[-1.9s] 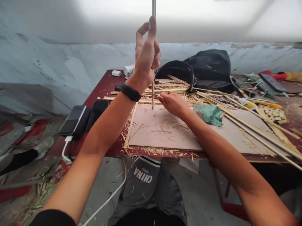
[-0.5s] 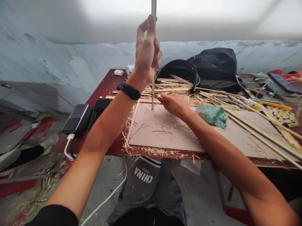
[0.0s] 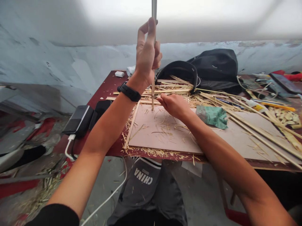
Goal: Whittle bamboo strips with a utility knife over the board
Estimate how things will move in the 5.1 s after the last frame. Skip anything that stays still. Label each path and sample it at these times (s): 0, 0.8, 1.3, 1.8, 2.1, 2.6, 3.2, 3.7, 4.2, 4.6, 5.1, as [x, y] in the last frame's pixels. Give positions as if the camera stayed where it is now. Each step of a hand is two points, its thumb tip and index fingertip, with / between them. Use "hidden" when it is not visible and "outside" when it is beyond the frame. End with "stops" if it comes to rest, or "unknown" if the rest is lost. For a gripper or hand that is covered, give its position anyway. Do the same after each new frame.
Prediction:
yellow utility knife: [158, 97] [158, 106] [163, 94] [157, 107] [156, 108] [157, 106] [158, 98] [157, 104] [157, 106] [158, 98] [156, 108]
left hand: [152, 17]/[159, 26] [146, 16]/[155, 22] [164, 14]/[171, 22] [161, 1]/[169, 31] [166, 2]/[171, 31] [167, 12]/[172, 34] [154, 20]/[160, 38] [153, 17]/[161, 37] [161, 16]/[167, 41] [157, 14]/[163, 42] [159, 11]/[164, 40]
right hand: [157, 98]/[162, 102] [156, 107]/[163, 109] [163, 95]/[167, 99] [156, 106]/[163, 107] [155, 109]/[162, 109] [157, 107]/[164, 108] [158, 100]/[164, 103] [157, 105]/[164, 107] [155, 106]/[163, 107] [158, 98]/[164, 103] [155, 110]/[162, 109]

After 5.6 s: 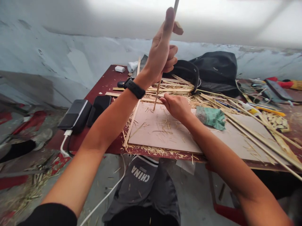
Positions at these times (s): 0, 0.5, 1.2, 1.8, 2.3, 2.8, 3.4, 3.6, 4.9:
long bamboo strip: [159, 82] [161, 81] [161, 78] [157, 71] [145, 73] [145, 76] [159, 71] [163, 71] [172, 62]
yellow utility knife: [161, 97] [158, 107] [161, 98] [158, 108] [159, 109] [160, 102] [161, 97] [162, 97] [164, 101]
left hand: [177, 4]/[178, 36] [183, 13]/[183, 33] [177, 18]/[181, 25] [167, 14]/[172, 18] [142, 28]/[142, 29] [142, 38]/[139, 34] [168, 28]/[160, 16] [177, 28]/[167, 17] [183, 25]/[178, 26]
right hand: [160, 99]/[165, 101] [157, 106]/[163, 107] [161, 100]/[165, 104] [156, 110]/[163, 112] [158, 110]/[163, 111] [161, 105]/[165, 106] [161, 98]/[164, 103] [162, 98]/[164, 102] [165, 105]/[165, 106]

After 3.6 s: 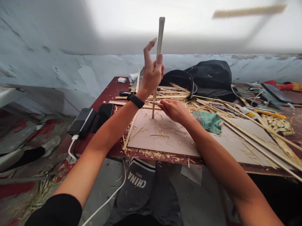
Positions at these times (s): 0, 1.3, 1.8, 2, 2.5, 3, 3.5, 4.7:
long bamboo strip: [156, 82] [162, 75] [158, 76] [156, 75] [152, 77] stops
yellow utility knife: [159, 104] [160, 107] [158, 106] [156, 112] [156, 106] [156, 112] [157, 111] [159, 112]
left hand: [163, 49]/[156, 41] [166, 48]/[164, 48] [160, 45]/[158, 49] [158, 45]/[156, 50] [151, 44]/[151, 51] [152, 45]/[152, 51] stops
right hand: [158, 105]/[161, 108] [161, 110]/[162, 112] [158, 109]/[161, 110] [157, 112]/[159, 113] [158, 109]/[159, 110] [159, 114]/[161, 116] [159, 113]/[162, 114] [161, 113]/[164, 115]

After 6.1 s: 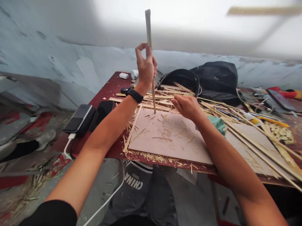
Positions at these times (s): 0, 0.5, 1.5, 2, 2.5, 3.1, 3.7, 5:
long bamboo strip: [152, 77] [152, 76] [152, 81] [155, 83] [164, 97] [162, 97] [161, 84] [159, 83]
yellow utility knife: [173, 99] [179, 98] [184, 101] [199, 88] [196, 90] [194, 91] [178, 107] [165, 108]
left hand: [149, 40]/[149, 48] [148, 46]/[147, 45] [144, 51]/[144, 49] [164, 51]/[149, 50] [192, 76]/[173, 61] [186, 81]/[173, 62] [167, 39]/[166, 36] [170, 12]/[170, 2]
right hand: [170, 101]/[174, 106] [175, 98]/[178, 101] [177, 99]/[182, 104] [194, 91]/[193, 89] [189, 88]/[191, 94] [187, 89]/[190, 96] [171, 108]/[174, 107] [163, 111]/[164, 112]

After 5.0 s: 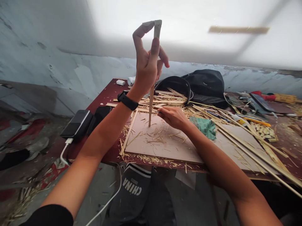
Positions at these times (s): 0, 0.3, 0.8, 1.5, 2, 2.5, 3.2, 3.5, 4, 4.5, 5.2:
long bamboo strip: [152, 89] [152, 90] [152, 88] [154, 89] [153, 87] [157, 82] [150, 87] [149, 84] [148, 86] [148, 83] [153, 85]
yellow utility knife: [159, 112] [158, 110] [157, 112] [155, 112] [157, 111] [169, 79] [159, 81] [158, 82] [156, 84] [156, 116] [163, 82]
left hand: [158, 35]/[158, 28] [158, 33]/[155, 23] [158, 33]/[155, 22] [166, 33]/[152, 6] [159, 41]/[149, 22] [166, 43]/[154, 15] [154, 25]/[154, 19] [155, 22]/[157, 22] [155, 17]/[161, 20] [149, 18]/[156, 20] [164, 14]/[169, 12]
right hand: [158, 114]/[159, 115] [156, 114]/[160, 117] [155, 115]/[159, 118] [153, 117]/[157, 118] [156, 115]/[160, 116] [167, 79]/[171, 87] [155, 85]/[164, 88] [156, 85]/[165, 88] [154, 87]/[161, 90] [155, 118]/[160, 115] [160, 85]/[167, 86]

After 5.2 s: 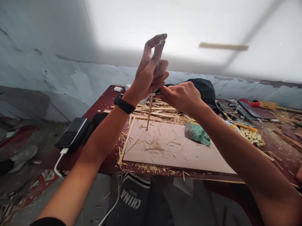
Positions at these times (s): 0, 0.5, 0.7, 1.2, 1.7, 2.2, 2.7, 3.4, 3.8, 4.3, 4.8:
long bamboo strip: [152, 96] [150, 91] [149, 87] [147, 87] [151, 89] [148, 88] [150, 91] stops
yellow utility knife: [160, 92] [158, 92] [157, 93] [153, 117] [159, 99] [153, 117] [156, 95] [154, 112] [153, 128] [155, 98] [153, 115]
left hand: [162, 39]/[166, 36] [156, 38]/[164, 43] [144, 15]/[161, 39] [154, 23]/[153, 41] [161, 36]/[160, 39] [157, 33]/[159, 39] [152, 37]/[159, 41] [161, 32]/[158, 40] [154, 33]/[159, 39] [163, 35]/[162, 42] [155, 31]/[159, 40]
right hand: [157, 95]/[164, 96] [158, 95]/[163, 96] [156, 95]/[162, 98] [152, 120]/[158, 119] [158, 100]/[163, 103] [153, 117]/[158, 116] [155, 96]/[161, 98] [152, 114]/[158, 115] [154, 127]/[159, 126] [155, 100]/[159, 101] [152, 117]/[158, 116]

